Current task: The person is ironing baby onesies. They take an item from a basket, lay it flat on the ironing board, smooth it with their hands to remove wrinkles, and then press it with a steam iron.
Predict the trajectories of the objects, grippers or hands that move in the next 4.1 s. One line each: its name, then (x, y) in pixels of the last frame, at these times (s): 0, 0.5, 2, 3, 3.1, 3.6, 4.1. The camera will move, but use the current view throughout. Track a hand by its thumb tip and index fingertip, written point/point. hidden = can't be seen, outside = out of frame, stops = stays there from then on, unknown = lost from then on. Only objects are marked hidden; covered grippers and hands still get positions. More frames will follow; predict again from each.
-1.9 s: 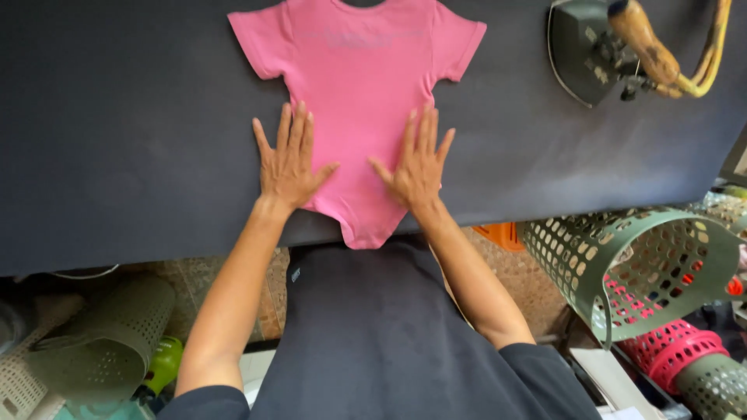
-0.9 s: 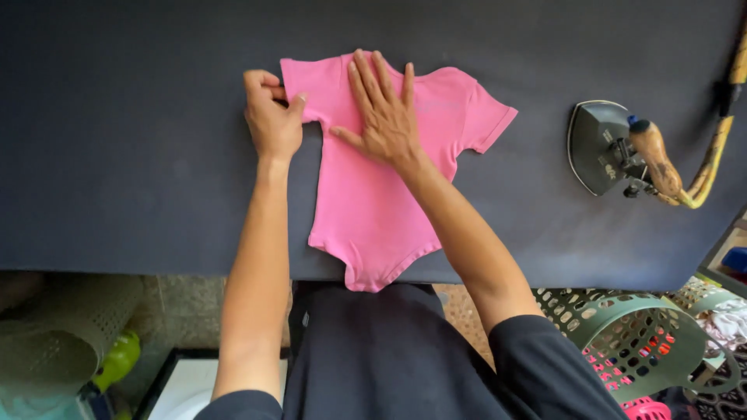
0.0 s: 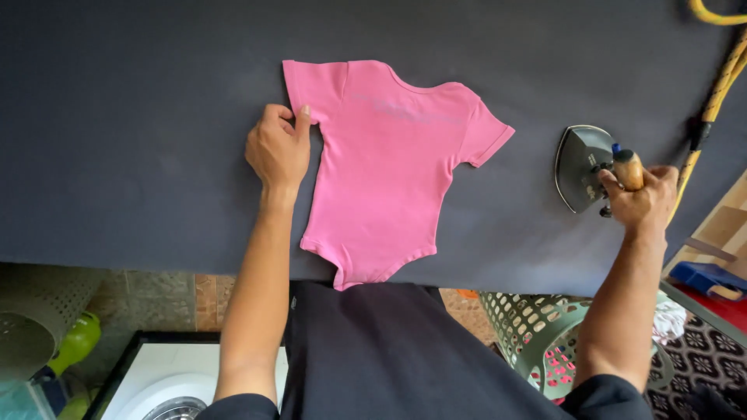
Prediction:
steam iron with wooden handle: (595, 169) (585, 139) (354, 168) (369, 175) (366, 177) (342, 247) (389, 219)
left hand: (305, 108)/(292, 121) (305, 107)/(297, 121) (305, 93)/(299, 104) (291, 240)/(285, 239) (306, 244)/(296, 241) (243, 231)/(246, 231) (329, 212)/(338, 204)
right hand: (604, 174)/(629, 170) (607, 143)/(622, 138) (364, 172)/(376, 176) (378, 188)/(393, 181) (375, 183)/(388, 182) (338, 277)/(345, 268) (397, 246)/(404, 237)

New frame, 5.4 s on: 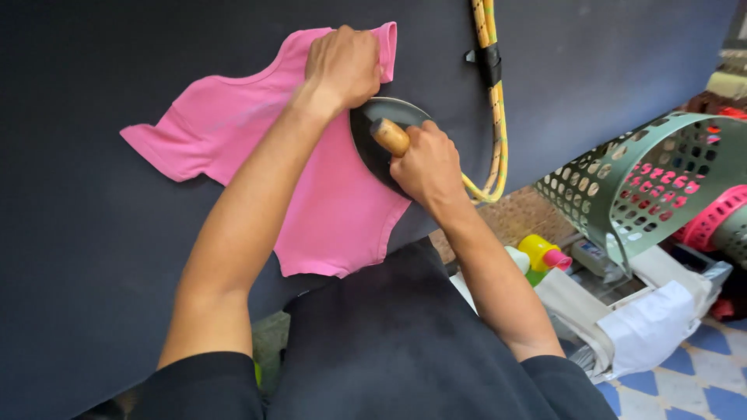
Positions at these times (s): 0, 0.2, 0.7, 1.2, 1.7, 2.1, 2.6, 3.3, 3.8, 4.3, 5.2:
pink baby onesie: (309, 163) (310, 155) (310, 155) (310, 155) (310, 155) (310, 155) (310, 155) (310, 155) (324, 173) (325, 157) (325, 165)
steam iron with wooden handle: (392, 142) (410, 144) (390, 151) (325, 136) (308, 60) (343, 193) (406, 180) (361, 198) (399, 215) (341, 223) (361, 251)
left hand: (369, 63)/(366, 66) (314, 89)/(315, 99) (327, 248)/(282, 232) (330, 259)/(283, 239) (323, 267)/(284, 240) (319, 274)/(273, 250) (309, 259)/(273, 243) (333, 276)/(294, 269) (287, 262)/(272, 266) (284, 257)/(288, 263) (287, 322)/(280, 315)
right hand: (404, 152)/(409, 151) (420, 151)/(426, 145) (400, 162)/(412, 153) (336, 138)/(344, 134) (310, 55)/(305, 49) (364, 223)/(354, 213) (428, 218)/(414, 206) (387, 236)/(370, 223) (424, 251)/(423, 242) (351, 234)/(363, 226) (368, 282)/(376, 269)

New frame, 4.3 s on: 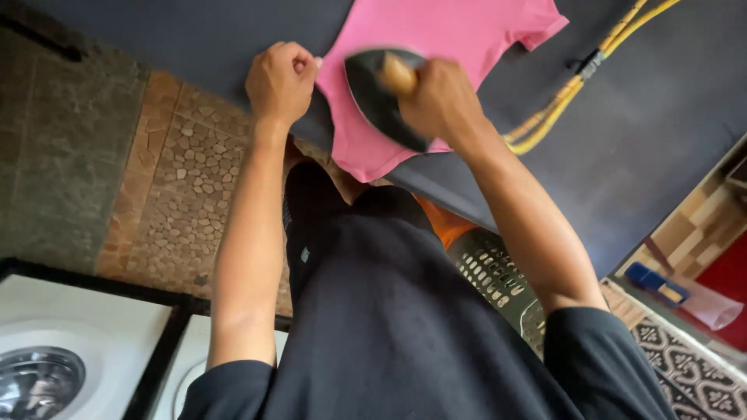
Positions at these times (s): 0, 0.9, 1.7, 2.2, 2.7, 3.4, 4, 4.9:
pink baby onesie: (423, 47) (423, 46) (423, 46) (412, 45) (432, 12) outside stops
steam iron with wooden handle: (391, 96) (367, 144) (606, 156) (618, 139) (618, 139) (614, 138) (629, 103) (399, 73)
left hand: (312, 62)/(308, 72) (246, 110)/(251, 95) outside outside unknown
right hand: (414, 95)/(423, 104) (363, 164)/(375, 163) (612, 136)/(670, 118) outside unknown

